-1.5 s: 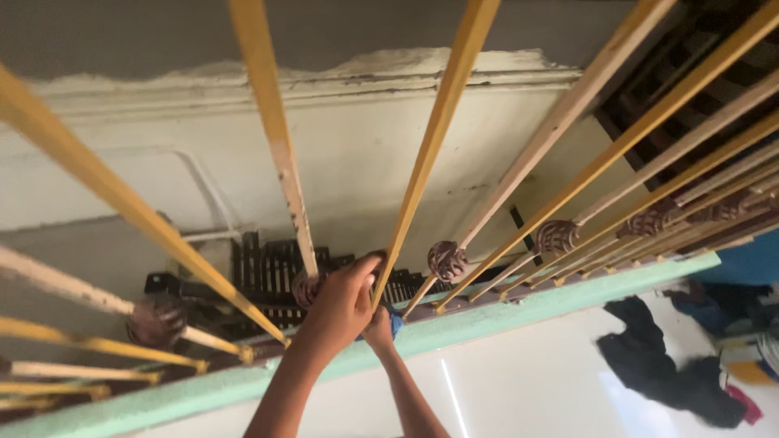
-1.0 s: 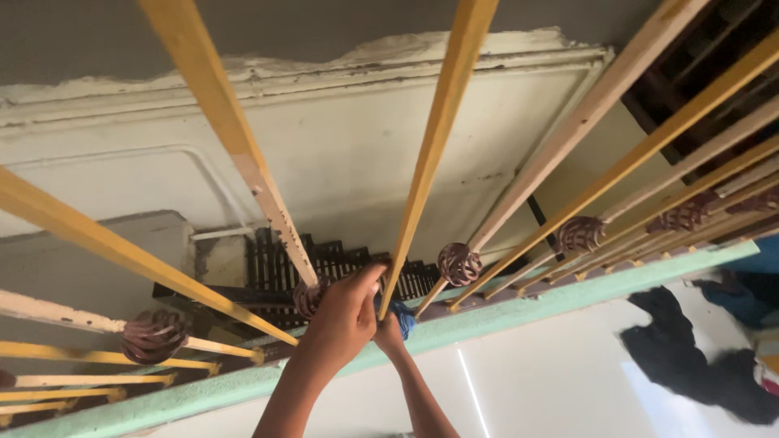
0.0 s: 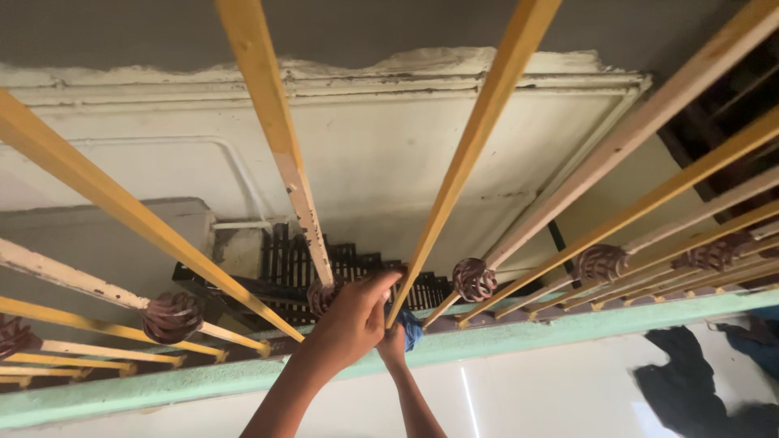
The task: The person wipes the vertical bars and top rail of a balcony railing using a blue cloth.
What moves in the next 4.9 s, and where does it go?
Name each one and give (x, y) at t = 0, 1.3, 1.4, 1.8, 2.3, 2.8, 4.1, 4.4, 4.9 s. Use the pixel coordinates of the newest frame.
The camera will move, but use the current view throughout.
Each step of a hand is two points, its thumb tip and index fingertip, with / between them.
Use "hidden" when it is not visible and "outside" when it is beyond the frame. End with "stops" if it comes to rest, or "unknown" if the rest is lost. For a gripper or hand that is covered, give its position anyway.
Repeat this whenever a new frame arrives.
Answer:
blue striped cloth: (409, 327) (365, 289) (356, 312) (394, 323) (398, 304) (386, 307) (427, 267) (373, 238) (411, 321)
left hand: (382, 298)/(397, 273) (329, 231)/(275, 216) (351, 248)/(292, 235) (391, 286)/(392, 253) (392, 268)/(407, 240) (385, 268)/(388, 265) (450, 113)/(402, 60) (310, 100)/(309, 82) (277, 122)/(260, 87)
right hand: (368, 325)/(370, 325) (385, 159)/(424, 200) (381, 202)/(403, 239) (375, 287)/(376, 288) (365, 308)/(367, 303) (394, 262)/(401, 259) outside (464, 61)/(456, 60) (460, 198)/(449, 169)

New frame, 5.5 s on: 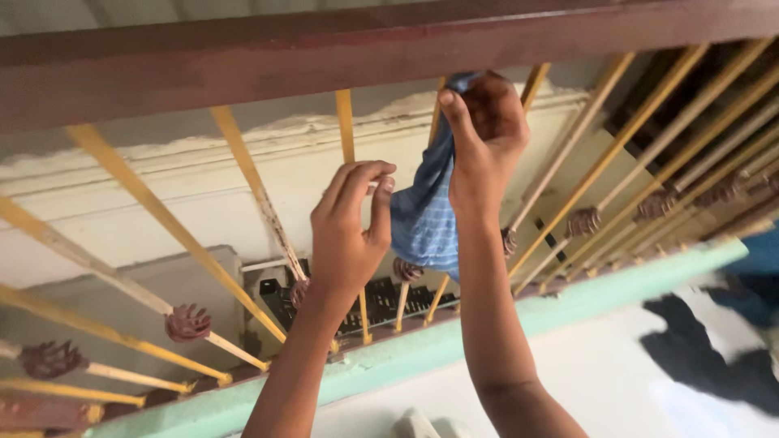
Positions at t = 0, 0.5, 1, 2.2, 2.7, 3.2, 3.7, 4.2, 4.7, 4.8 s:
blue striped cloth: (428, 207) (416, 224) (408, 241) (404, 228) (405, 222) (407, 235) (412, 240) (400, 255) (396, 266) (396, 262)
left hand: (388, 178)/(389, 169) (391, 167)/(401, 157) (399, 181)/(406, 171) (386, 184)/(393, 167) (388, 184)/(395, 170) (395, 183)/(398, 175) (390, 184)/(398, 172) (389, 184)/(397, 172) (406, 197)/(399, 180) (407, 200)/(395, 192)
right hand: (447, 95)/(464, 84) (458, 83)/(434, 77) (436, 118)/(427, 117) (425, 99)/(456, 92) (435, 98)/(449, 81) (436, 110)/(432, 99) (430, 128)/(414, 128) (423, 156)/(409, 153) (421, 163)/(409, 160) (423, 153)/(411, 153)

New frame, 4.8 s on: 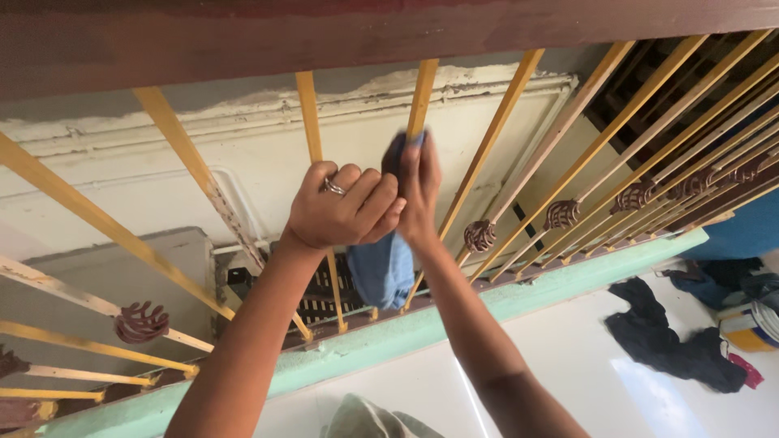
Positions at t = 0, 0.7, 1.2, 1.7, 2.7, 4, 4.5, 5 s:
blue striped cloth: (381, 258) (400, 237) (383, 265) (376, 281) (384, 281) (379, 292) (389, 298) (380, 301)
left hand: (394, 194)/(382, 184) (389, 198)/(376, 200) (385, 191)/(372, 196) (385, 187)/(371, 193) (387, 186)/(375, 187) (400, 234)/(398, 231) stops
right hand: (413, 144)/(400, 143) (444, 92)/(423, 100) (413, 157)/(406, 152) (404, 187)/(405, 171) (394, 213)/(394, 199) (398, 248)/(385, 250) (376, 237)/(378, 254) (395, 240)/(377, 247)

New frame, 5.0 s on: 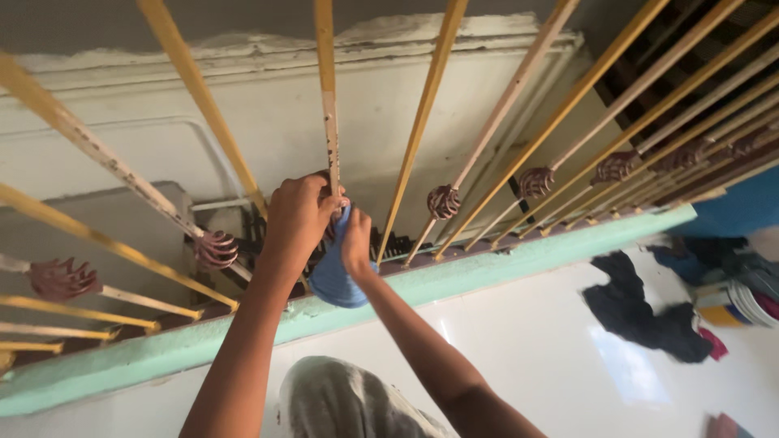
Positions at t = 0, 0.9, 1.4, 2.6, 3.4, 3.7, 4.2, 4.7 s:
blue striped cloth: (335, 270) (339, 271) (340, 269) (352, 267) (339, 249) (348, 256) (358, 268) (347, 259)
left hand: (345, 196)/(340, 190) (349, 196)/(345, 189) (343, 195)/(337, 189) (317, 225)/(327, 207) (294, 236)/(318, 216) (297, 247)/(312, 223) (301, 247)/(310, 225) (295, 242)/(316, 233)
right hand: (355, 204)/(336, 211) (367, 207)/(358, 224) (363, 203)/(353, 218) (373, 213)/(367, 220) (320, 254)/(341, 223) (320, 227)/(344, 209) (335, 246)/(343, 215) (314, 266)/(326, 229)

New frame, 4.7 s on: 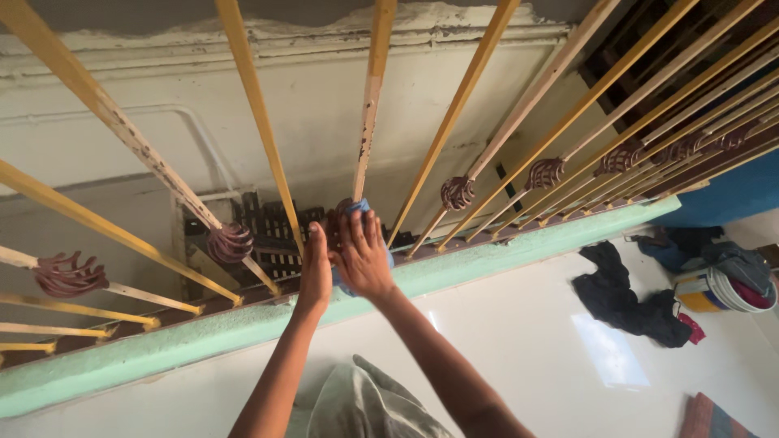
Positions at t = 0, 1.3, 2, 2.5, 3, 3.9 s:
blue striped cloth: (363, 243) (356, 254) (366, 256) (408, 290) (391, 259) (392, 264)
left hand: (314, 226)/(331, 219) (296, 241)/(312, 229) (326, 244)/(328, 233) (409, 236)/(404, 215) (385, 231)/(384, 221) (381, 246)/(386, 241)
right hand: (331, 251)/(342, 214) (336, 206)/(342, 192) (375, 243)/(356, 231) (424, 238)/(423, 193) (407, 242)/(417, 198) (426, 225)/(421, 216)

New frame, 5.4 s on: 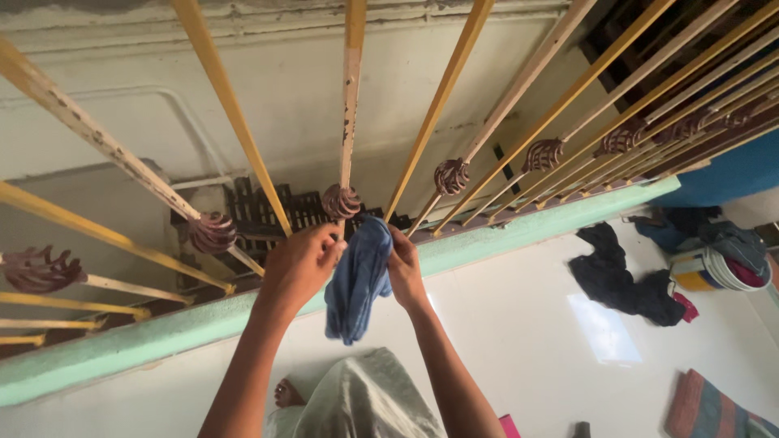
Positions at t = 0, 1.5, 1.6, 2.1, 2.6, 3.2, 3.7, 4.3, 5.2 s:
blue striped cloth: (359, 277) (345, 256) (347, 253) (339, 261) (326, 261) (331, 276) (357, 244) (345, 233) (335, 241)
left hand: (344, 242)/(340, 233) (362, 207)/(357, 180) (363, 205)/(356, 180) (360, 207)/(355, 184) (357, 204)/(353, 187) (362, 207)/(359, 192) (361, 208)/(357, 186) (341, 196)/(353, 180) (352, 207)/(355, 176)
right hand: (385, 244)/(377, 235) (354, 226)/(356, 223) (358, 219)/(358, 218) (354, 225)/(353, 227) (341, 213)/(348, 209) (347, 222)/(352, 216) (379, 237)/(386, 217) (365, 215)/(362, 203) (366, 205)/(365, 195)

